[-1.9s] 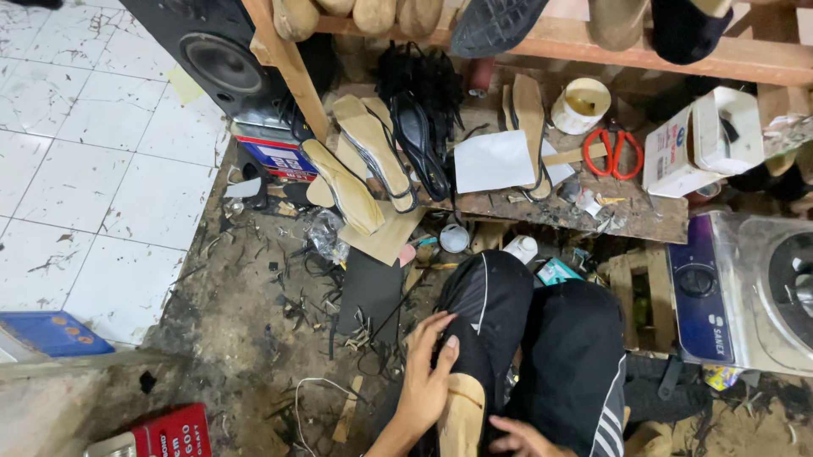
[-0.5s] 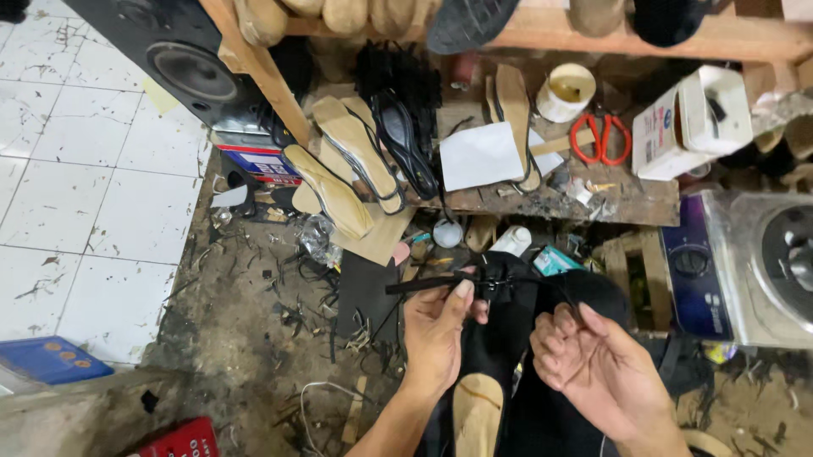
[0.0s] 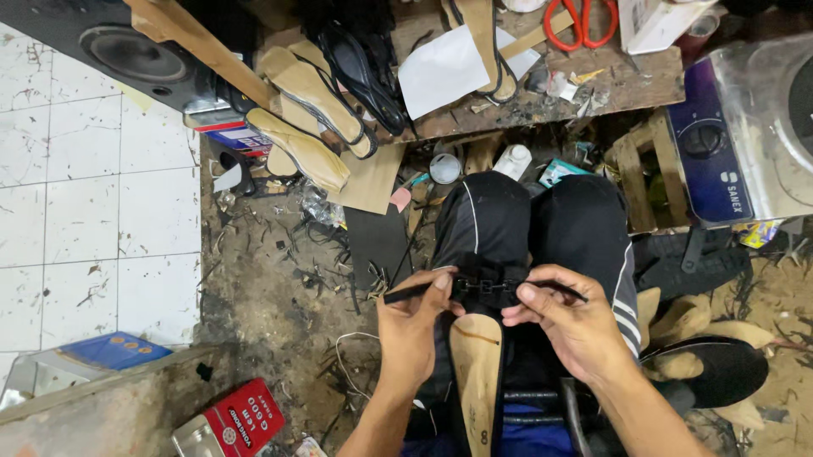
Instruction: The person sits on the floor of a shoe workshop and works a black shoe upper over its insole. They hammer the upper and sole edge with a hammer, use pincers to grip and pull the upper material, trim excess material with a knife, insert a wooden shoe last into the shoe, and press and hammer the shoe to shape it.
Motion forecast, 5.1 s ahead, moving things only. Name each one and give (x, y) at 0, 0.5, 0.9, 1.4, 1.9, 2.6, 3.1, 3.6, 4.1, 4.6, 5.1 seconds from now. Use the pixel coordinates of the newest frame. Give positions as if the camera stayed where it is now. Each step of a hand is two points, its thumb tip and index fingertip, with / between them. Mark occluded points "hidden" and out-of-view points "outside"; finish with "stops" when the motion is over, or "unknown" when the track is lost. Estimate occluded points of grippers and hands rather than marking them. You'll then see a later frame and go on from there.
black shoe on wooden last: (478, 350) (475, 349) (488, 351) (500, 371) (490, 353) (490, 324) (490, 324) (492, 329) (497, 351) (498, 369) (502, 370)
black strap with buckle: (483, 286) (473, 300) (483, 305) (498, 320) (484, 301) (488, 252) (486, 275) (490, 290) (497, 311) (499, 326) (503, 328)
left hand: (446, 284)/(453, 278) (439, 296)/(439, 298) (444, 299)/(447, 301) (456, 314)/(460, 316) (451, 296)/(446, 290) (487, 267)/(481, 252) (444, 275)/(447, 273) (452, 290)/(449, 296) (455, 313)/(455, 313) (457, 325)/(458, 326) (459, 321)/(454, 322)
right hand: (532, 291)/(527, 280) (506, 301)/(508, 307) (520, 303)/(520, 301) (537, 320)/(538, 319) (517, 300)/(518, 300) (510, 252)/(501, 234) (530, 275)/(524, 268) (528, 281)/(530, 284) (535, 307)/(537, 307) (539, 323)/(541, 323) (546, 329)/(551, 329)

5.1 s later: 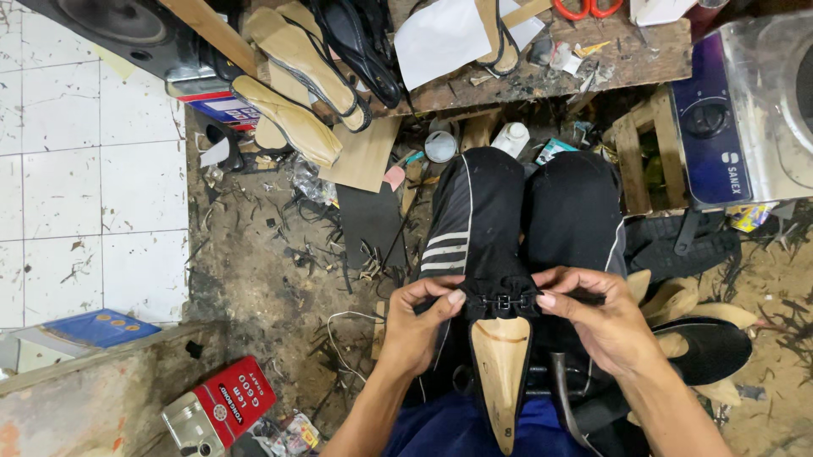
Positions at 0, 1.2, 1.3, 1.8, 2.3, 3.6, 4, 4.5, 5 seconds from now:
black shoe on wooden last: (499, 345) (463, 288) (463, 288) (466, 300) (468, 319) (476, 342) (477, 342) (483, 348) (480, 341)
black strap with buckle: (502, 302) (455, 210) (468, 226) (465, 261) (472, 275) (476, 293) (476, 291) (484, 299) (477, 291)
left hand: (456, 296)/(451, 296) (436, 201)/(427, 187) (435, 216)/(430, 204) (425, 258)/(426, 263) (434, 271)/(436, 275) (436, 288)/(441, 289) (438, 287)/(438, 286) (433, 287)/(430, 301) (436, 282)/(430, 296)
right hand: (546, 303)/(551, 304) (490, 255)/(479, 207) (502, 230)/(497, 231) (503, 255)/(509, 268) (510, 271)/(511, 273) (513, 291)/(515, 294) (514, 290)/(518, 293) (530, 291)/(536, 296) (523, 284)/(527, 288)

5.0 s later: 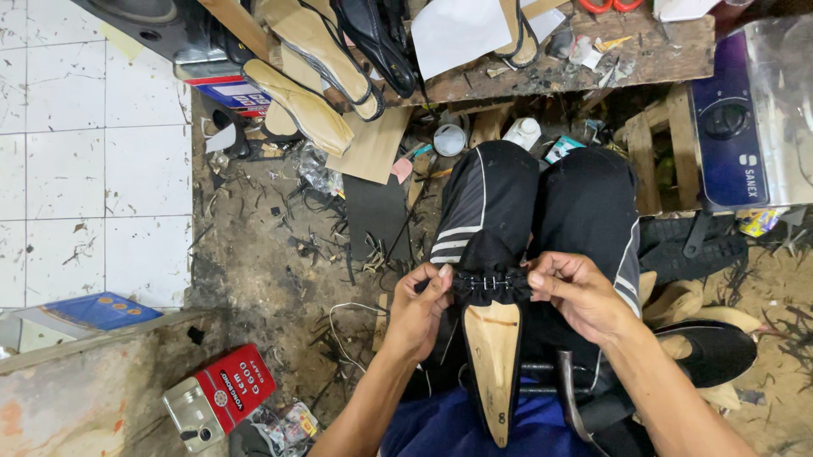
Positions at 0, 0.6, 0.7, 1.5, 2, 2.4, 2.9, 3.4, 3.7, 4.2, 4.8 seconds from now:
black shoe on wooden last: (492, 334) (495, 341) (494, 344) (491, 377) (518, 351) (618, 385) (619, 390) (609, 395) (614, 421) (662, 269) (631, 169)
black strap with buckle: (489, 283) (497, 297) (493, 300) (458, 357) (496, 308) (602, 340) (605, 363) (606, 368) (618, 330) (638, 265) (647, 179)
metal hammer with black handle: hidden hidden hidden (744, 427) (744, 427) (744, 427) (744, 427) (744, 427) (744, 427) (744, 427) outside
left hand: (448, 272)/(441, 287) (448, 281)/(442, 301) (444, 282)/(443, 301) (474, 300)/(493, 307) (486, 279)/(499, 280) (563, 334)/(564, 336) (598, 398)/(576, 341) (571, 358)/(572, 361) (602, 407)/(580, 341) (609, 321)/(602, 220) (590, 214)/(610, 141)
right hand: (536, 278)/(540, 282) (541, 290)/(552, 295) (541, 298)/(554, 304) (514, 383)/(525, 319) (612, 302)/(549, 228) (627, 252)/(599, 282) (638, 273)/(623, 301) (632, 286)/(618, 319) (679, 359)/(655, 386) outside/(785, 257) outside

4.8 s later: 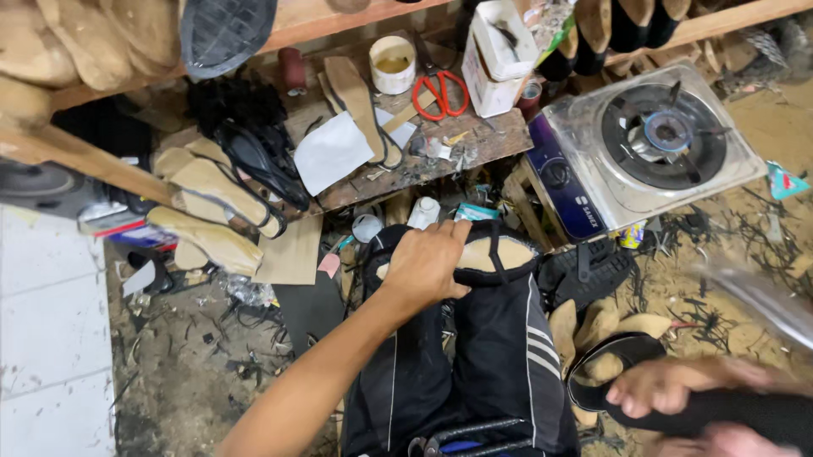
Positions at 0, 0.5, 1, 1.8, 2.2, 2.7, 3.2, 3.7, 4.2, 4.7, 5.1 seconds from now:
black shoe on wooden last: (473, 255) (465, 255) (431, 293) (399, 278) (467, 300) (416, 277) (418, 252) (416, 256) (423, 251) (447, 236) (441, 241)
black strap with buckle: (495, 255) (489, 257) (480, 290) (407, 241) (488, 277) (470, 268) (465, 243) (463, 246) (466, 246) (485, 235) (483, 239)
metal hammer with black handle: (750, 362) (546, 280) hidden hidden hidden hidden hidden hidden hidden hidden hidden
tan cardboard strip: (406, 113) (406, 113) (406, 113) (406, 113) (406, 113) (406, 113) (416, 85) (468, 105) (529, 128) (623, 62) (663, 108)
left hand: (464, 293)/(458, 232) (454, 288)/(452, 224) (413, 308)/(391, 270) (408, 330)/(372, 271) (428, 367)/(408, 299) (395, 314)/(370, 275) (393, 288)/(368, 258) (392, 293)/(366, 261) (382, 259)/(360, 237) (397, 232)/(378, 215) (393, 239)/(376, 220)
right hand: (702, 417)/(650, 387) (517, 298)/(522, 307) (564, 342)/(560, 348) (498, 295)/(493, 275) (500, 312)/(474, 251) (492, 221)/(487, 212) (393, 116)/(386, 113) (381, 116)/(374, 108) (551, 146)/(547, 123) (634, 74)/(635, 62) (674, 118)/(679, 102)

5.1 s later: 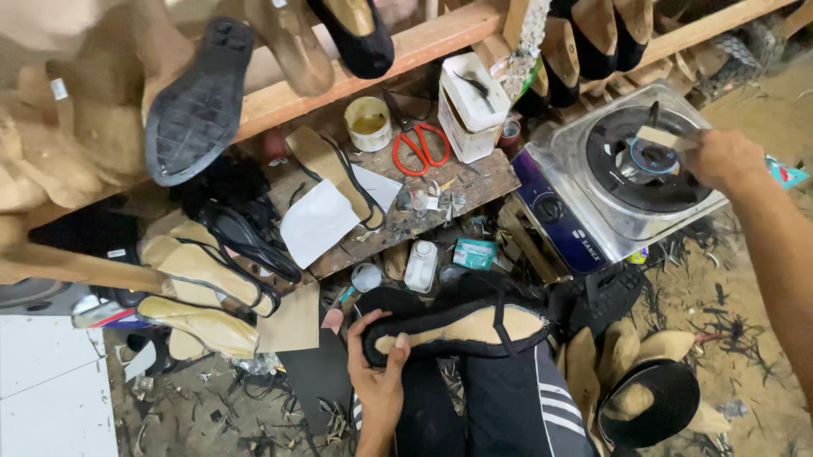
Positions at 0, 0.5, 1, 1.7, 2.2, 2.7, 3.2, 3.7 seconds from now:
black shoe on wooden last: (455, 330) (448, 373) (440, 370) (421, 377) (444, 378) (441, 374) (448, 359) (450, 356)
black strap with buckle: (500, 324) (494, 363) (489, 344) (472, 380) (497, 382) (496, 376) (500, 364) (499, 359)
metal hammer with black handle: hidden hidden hidden hidden outside outside (567, 391) (562, 383)
tan cardboard strip: (663, 138) (550, 325) (449, 383) (416, 384) (442, 383) (439, 378) (445, 363) (448, 360)
left hand: (401, 336)/(380, 314) (363, 386)/(369, 364) (355, 387)/(366, 361) (363, 385)/(347, 371) (384, 382)/(369, 369) (380, 377)/(361, 365) (385, 370)/(367, 354) (387, 369)/(373, 353)
right hand: (679, 152)/(681, 134) (559, 329)/(560, 324) (481, 374)/(469, 371) outside outside outside (533, 423)/(533, 416) (546, 431)/(554, 424)

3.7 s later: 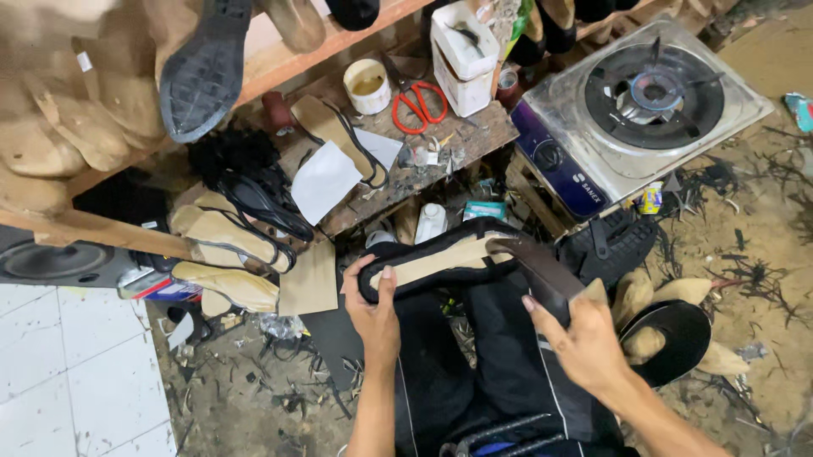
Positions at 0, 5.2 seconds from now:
black shoe on wooden last: (445, 259) outside
bare wooden shoe last: (41, 140) (181, 152)
left hand: (389, 271)/(377, 260) (157, 210)/(171, 197)
right hand: (529, 312)/(538, 310) (479, 301)/(483, 266)

